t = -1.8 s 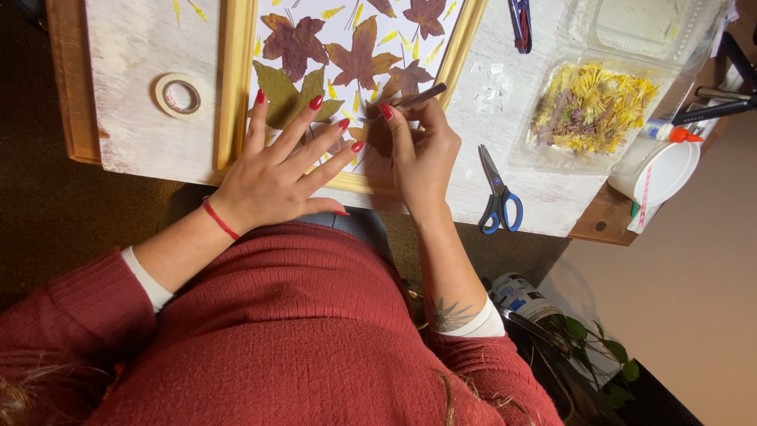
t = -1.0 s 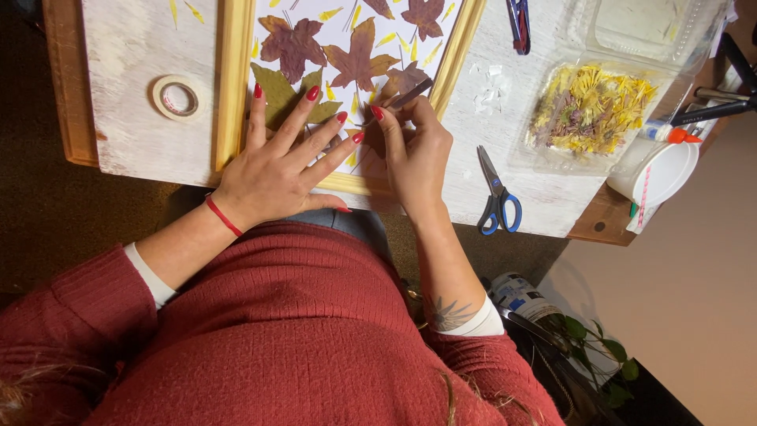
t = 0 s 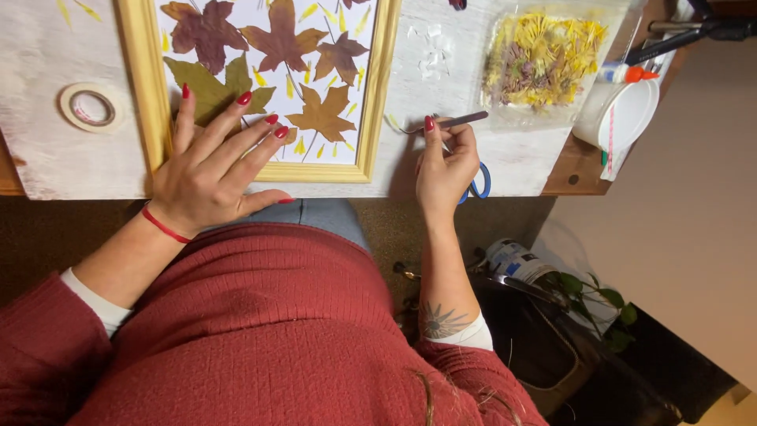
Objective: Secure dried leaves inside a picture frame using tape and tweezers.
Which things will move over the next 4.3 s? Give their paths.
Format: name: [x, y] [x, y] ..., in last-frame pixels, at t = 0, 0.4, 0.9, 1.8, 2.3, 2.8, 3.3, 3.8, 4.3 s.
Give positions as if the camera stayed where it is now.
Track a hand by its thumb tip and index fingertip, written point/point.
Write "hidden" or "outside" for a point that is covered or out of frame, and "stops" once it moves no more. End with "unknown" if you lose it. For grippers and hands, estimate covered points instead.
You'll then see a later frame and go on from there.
metal tweezers: [450, 122] [442, 128] [428, 126] [361, 133] [355, 131] [359, 135] [359, 131] [365, 145] [348, 154]
left hand: [291, 198]/[282, 132] [288, 192]/[274, 128] [199, 141]/[276, 138] [173, 158]/[282, 147] [182, 154]/[281, 146] [186, 153]/[278, 142] [197, 156]/[281, 144] [214, 160]/[259, 120] [260, 154]/[264, 131]
right hand: [431, 121]/[433, 127] [427, 126]/[428, 128] [405, 129]/[414, 120] [344, 138]/[338, 133] [340, 136]/[331, 134] [339, 140]/[336, 132] [338, 134]/[336, 130] [342, 139]/[342, 132] [331, 133]/[337, 142]

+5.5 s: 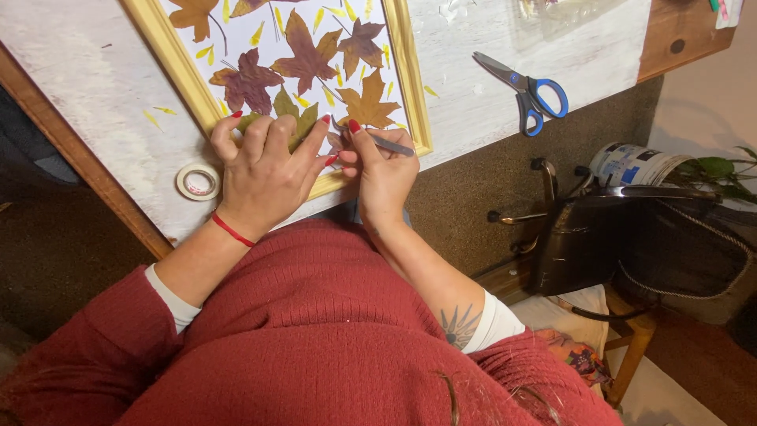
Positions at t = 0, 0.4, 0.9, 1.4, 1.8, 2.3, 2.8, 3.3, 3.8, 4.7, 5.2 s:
metal tweezers: [381, 142] [381, 142] [381, 141] [448, 129] [520, 60] [456, 27] [443, 41] [442, 45] [436, 49] stops
left hand: [322, 155]/[317, 129] [321, 153]/[318, 126] [320, 151]/[318, 125] [324, 155]/[324, 134] [406, 172]/[401, 149] [459, 164]/[442, 113] [462, 163]/[439, 109] [460, 163]/[443, 108] [464, 166]/[443, 108] [457, 165]/[439, 110] [466, 170]/[453, 111]
right hand: [358, 126]/[369, 135] [358, 127]/[369, 136] [358, 126]/[370, 134] [432, 115]/[436, 116] [507, 72]/[516, 50] [453, 46]/[452, 37] [442, 59]/[446, 53] [442, 61]/[451, 55] [436, 66]/[444, 55] [442, 71]/[442, 56] [444, 66]/[442, 57]

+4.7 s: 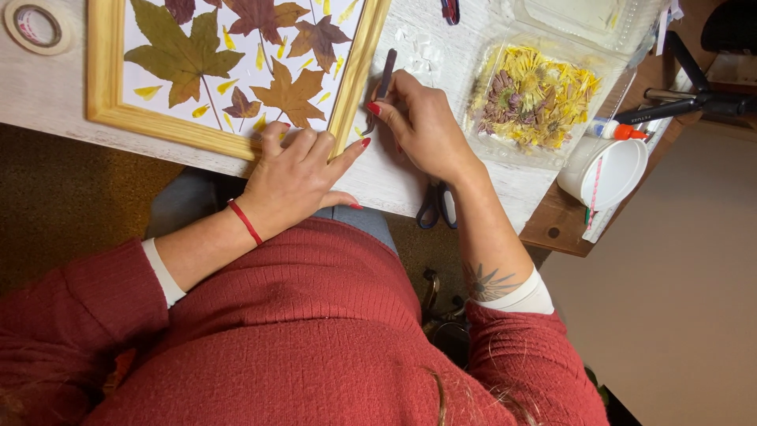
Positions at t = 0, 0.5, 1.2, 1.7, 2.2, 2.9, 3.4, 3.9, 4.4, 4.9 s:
metal tweezers: [381, 91] [382, 91] [372, 99] [384, 105] [365, 86] [323, 25] [303, 24] stops
small yellow petal: [358, 131] [360, 133] [329, 141] [319, 136] [323, 147] [295, 86] [282, 82] [283, 86] stops
left hand: [350, 203]/[358, 141] [356, 211]/[368, 147] [277, 113]/[333, 122] [215, 85]/[338, 115] [207, 75]/[341, 132] [254, 172]/[239, 117] [284, 148]/[257, 98] [281, 145]/[252, 88] [288, 149]/[253, 81] [283, 144]/[251, 82]
right hand: [376, 106]/[382, 95] [380, 105]/[383, 96] [353, 116]/[365, 115] [364, 117]/[370, 107] [347, 105]/[351, 101] [312, 46]/[316, 46] [295, 44]/[299, 44] [294, 46]/[299, 48] [290, 49]/[298, 49] [294, 48]/[293, 43]

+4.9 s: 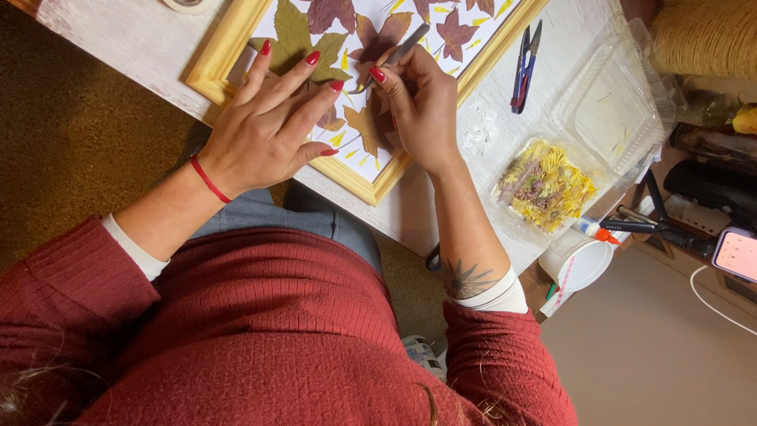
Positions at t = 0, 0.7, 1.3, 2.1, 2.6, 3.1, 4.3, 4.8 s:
metal tweezers: [394, 57] [394, 62] [403, 58] [412, 121] [400, 124] [399, 124] [435, 162] [452, 177]
left hand: [331, 148]/[337, 86] [334, 149]/[340, 97] [335, 151]/[341, 100] [330, 125]/[321, 113] [328, 126]/[330, 105] [328, 129]/[330, 104] [328, 178]/[348, 93] [330, 180]/[359, 96]
right hand: [380, 70]/[378, 64] [379, 75]/[383, 71] [388, 72]/[393, 75] [395, 123]/[401, 116] [387, 119]/[390, 118] [386, 118]/[390, 118] [422, 156]/[431, 154] [445, 171]/[448, 167]

